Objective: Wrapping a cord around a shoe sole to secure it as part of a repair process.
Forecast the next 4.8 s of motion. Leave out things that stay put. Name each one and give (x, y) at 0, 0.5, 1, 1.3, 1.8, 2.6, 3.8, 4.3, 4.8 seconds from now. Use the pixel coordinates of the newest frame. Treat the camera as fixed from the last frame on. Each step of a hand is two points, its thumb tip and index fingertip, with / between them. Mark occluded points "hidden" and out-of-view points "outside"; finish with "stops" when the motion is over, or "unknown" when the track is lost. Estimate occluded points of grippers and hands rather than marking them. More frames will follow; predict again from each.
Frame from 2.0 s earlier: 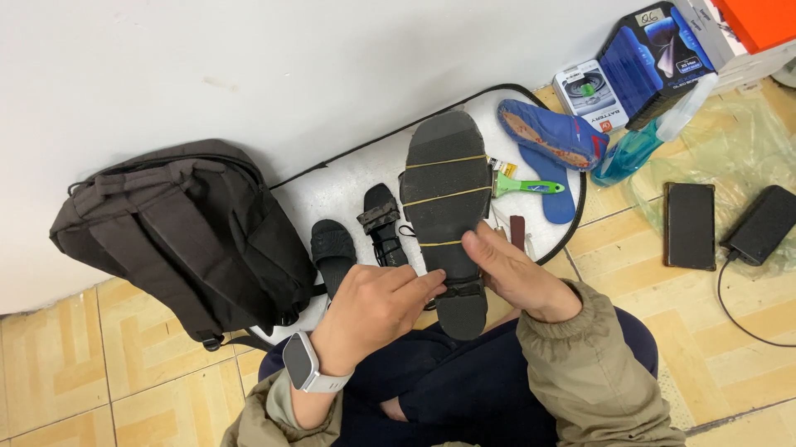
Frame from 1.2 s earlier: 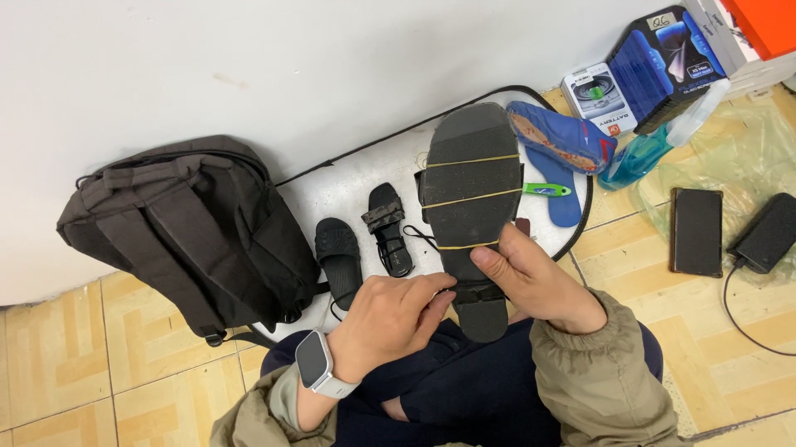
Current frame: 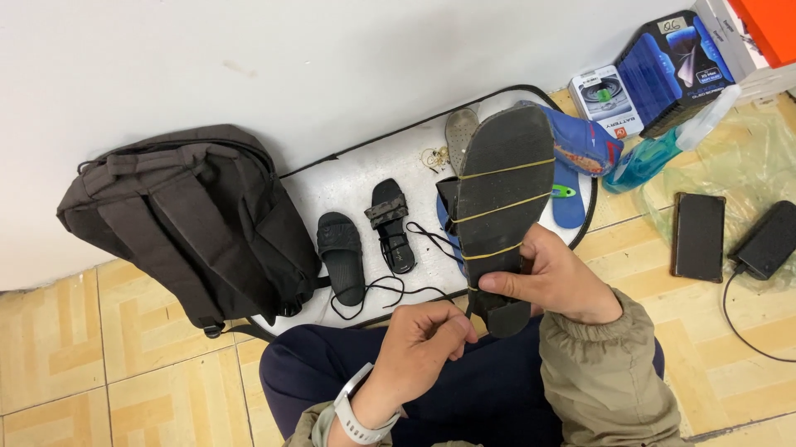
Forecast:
black sandal with yellow rubber bands: (501, 217) (485, 220) (475, 219) (471, 217) (460, 269) (421, 300) (403, 263) (400, 264) (397, 272)
smartphone: (699, 237) (699, 237) (699, 237) (699, 237) (699, 237) (699, 237) (699, 237) (729, 233) (715, 226)
black cord: (455, 298) (464, 276) (457, 262) (444, 260) (481, 325) (470, 258) (478, 251) (474, 260) (472, 256)
left hand: (463, 324)/(474, 343) (459, 287)/(468, 287) (453, 269)/(463, 263) (439, 278)/(421, 269) (466, 324)/(468, 311) (435, 352)/(437, 333) (414, 324)/(413, 298) (415, 320)/(414, 306) (416, 324)/(415, 296)
right hand: (490, 285)/(484, 247) (483, 288)/(471, 245) (471, 287)/(463, 249) (459, 277)/(454, 242) (493, 328)/(474, 286) (703, 267)/(728, 261) (428, 316)/(425, 286) (699, 254)/(760, 240) (684, 248)/(745, 234)

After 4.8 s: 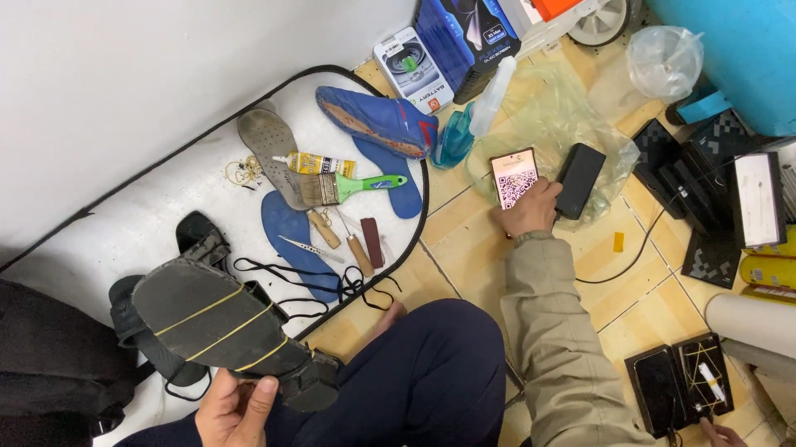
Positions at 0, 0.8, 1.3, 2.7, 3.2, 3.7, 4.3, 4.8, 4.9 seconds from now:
black sandal with yellow rubber bands: (230, 333) (228, 336) (230, 337) (296, 299) (263, 289) (271, 295) (270, 302) (262, 309) (267, 304)
smartphone: (516, 186) (540, 210) (508, 220) (495, 233) stops
black cord: (317, 282) (318, 281) (314, 282) (325, 357) (287, 349) (287, 345) (239, 368) (273, 386) (273, 384)
left hand: (272, 384)/(261, 352) (270, 386)/(266, 361) (272, 386)/(266, 358) (312, 362)/(299, 373) (263, 343)/(278, 349) (262, 336)/(222, 323) (240, 372)/(253, 365) (249, 367)/(255, 365) (247, 367)/(260, 356)
right hand: (501, 208)/(537, 186) (513, 226)/(571, 196) (519, 232)/(515, 217) (348, 350)/(322, 315) (294, 322)/(267, 305) (299, 336)/(271, 311) (311, 348)/(278, 317) (304, 355)/(279, 325) (302, 347)/(280, 319)

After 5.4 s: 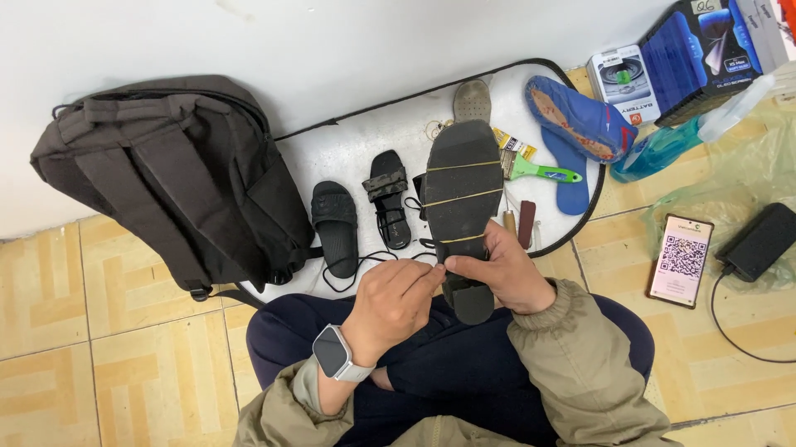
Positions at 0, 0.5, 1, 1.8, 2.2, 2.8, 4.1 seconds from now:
black sandal with yellow rubber bands: (463, 219) (483, 220) (435, 240) (410, 207) (432, 186) (431, 191) (432, 202)
black cord: (444, 271) (442, 275) (431, 287) (378, 276) (390, 282) (416, 267) (425, 266)
left hand: (437, 269)/(446, 271) (436, 288)/(441, 261) (396, 296)/(402, 300) (367, 274)/(352, 252) (400, 290)/(398, 277) (402, 270)/(404, 265) (412, 265)/(421, 264)
right hand: (450, 265)/(449, 239) (453, 266)/(450, 241) (442, 285)/(442, 282) (410, 258)/(406, 258) (433, 243)/(423, 227) (435, 252)/(424, 227) (430, 258)/(430, 245)

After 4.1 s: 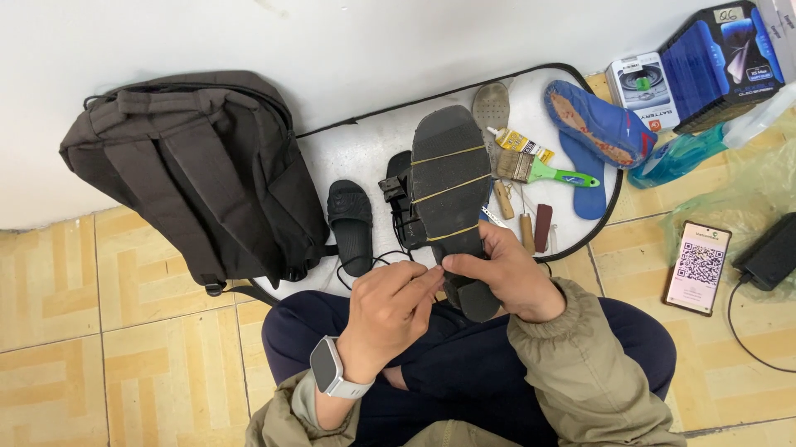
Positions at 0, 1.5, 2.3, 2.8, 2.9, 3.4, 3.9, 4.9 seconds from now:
black sandal with yellow rubber bands: (453, 209) (465, 200) (462, 199) (475, 210) (478, 208) (481, 204) (487, 200) (507, 187)
black cord: (445, 274) (463, 263) (463, 237) (457, 249) (456, 244) (455, 250) (465, 240) (464, 242)
left hand: (432, 272)/(441, 272) (449, 267)/(445, 259) (450, 259)/(447, 254) (448, 255)/(443, 252) (448, 251)/(442, 249) (452, 246)/(449, 243) (464, 238)/(462, 237) (449, 241)/(455, 239)
right hand: (448, 265)/(448, 251) (467, 229)/(451, 238) (466, 245)/(455, 236) (463, 263)/(457, 242) (463, 260)/(457, 236) (468, 258)/(460, 241) (472, 246)/(461, 237) (477, 241)/(465, 241)

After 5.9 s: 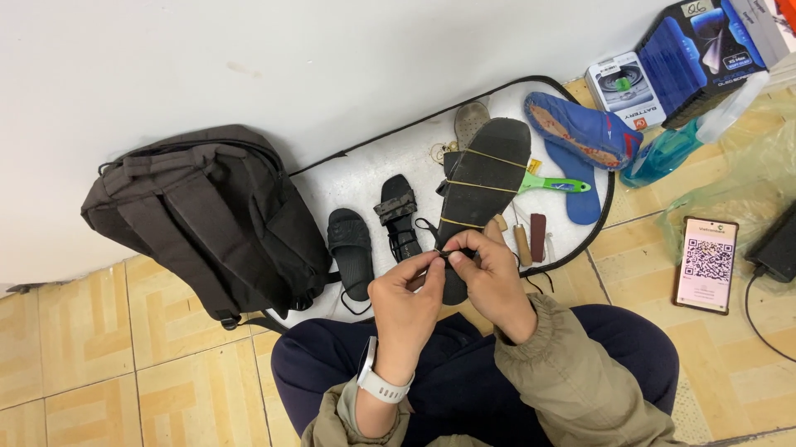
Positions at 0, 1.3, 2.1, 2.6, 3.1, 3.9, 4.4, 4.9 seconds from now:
black sandal with yellow rubber bands: (476, 205) (494, 198) (492, 202) (508, 191) (483, 206) (491, 202) (487, 208) (482, 216)
black cord: (445, 253) (449, 252) (450, 254) (453, 251) (450, 260) (453, 258) (456, 263) (456, 273)
left hand: (440, 263)/(437, 253) (435, 265)/(445, 248) (432, 262)/(431, 272) (445, 266)/(447, 256) (436, 269)/(429, 267) (445, 267)/(446, 259) (446, 265)/(451, 263) (451, 281)/(450, 275)
right hand: (457, 253)/(443, 251) (465, 251)/(454, 250) (468, 253)/(458, 251) (482, 250)/(470, 257) (471, 253)/(455, 257) (477, 256)/(464, 256) (479, 261)/(473, 254) (481, 270)/(474, 259)

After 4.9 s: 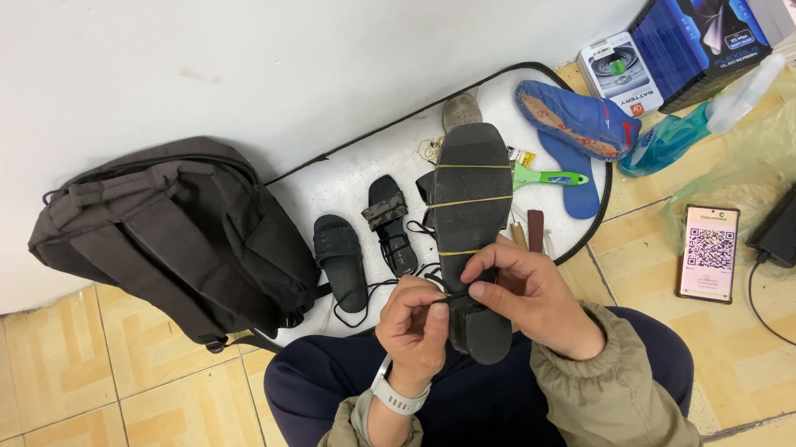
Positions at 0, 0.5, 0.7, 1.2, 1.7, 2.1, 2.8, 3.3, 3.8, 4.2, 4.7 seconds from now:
black sandal with yellow rubber bands: (474, 233) (467, 225) (479, 220) (473, 224) (479, 211) (497, 198) (491, 198) (498, 191) (545, 191) (528, 201) (509, 205)
black cord: (449, 297) (449, 296) (450, 286) (452, 298) (455, 284) (458, 297) (446, 304) (448, 317) (479, 336) (490, 331) (479, 295)
left hand: (443, 307)/(442, 301) (439, 313)/(429, 307) (441, 301)/(441, 302) (443, 320)/(441, 327) (448, 300)/(452, 302) (466, 339)/(456, 331) (448, 340)/(447, 331) (449, 380)/(445, 373) (459, 348)/(460, 310) (486, 326)/(481, 306) (475, 315)/(471, 319)
right hand: (476, 293)/(467, 281) (474, 291)/(463, 280) (474, 283)/(463, 268) (479, 279)/(468, 265) (483, 269)/(472, 255) (491, 263)/(482, 248) (487, 257)/(477, 243) (491, 250)/(482, 236) (526, 269)/(523, 260) (515, 282)/(511, 274) (502, 284)/(495, 275)

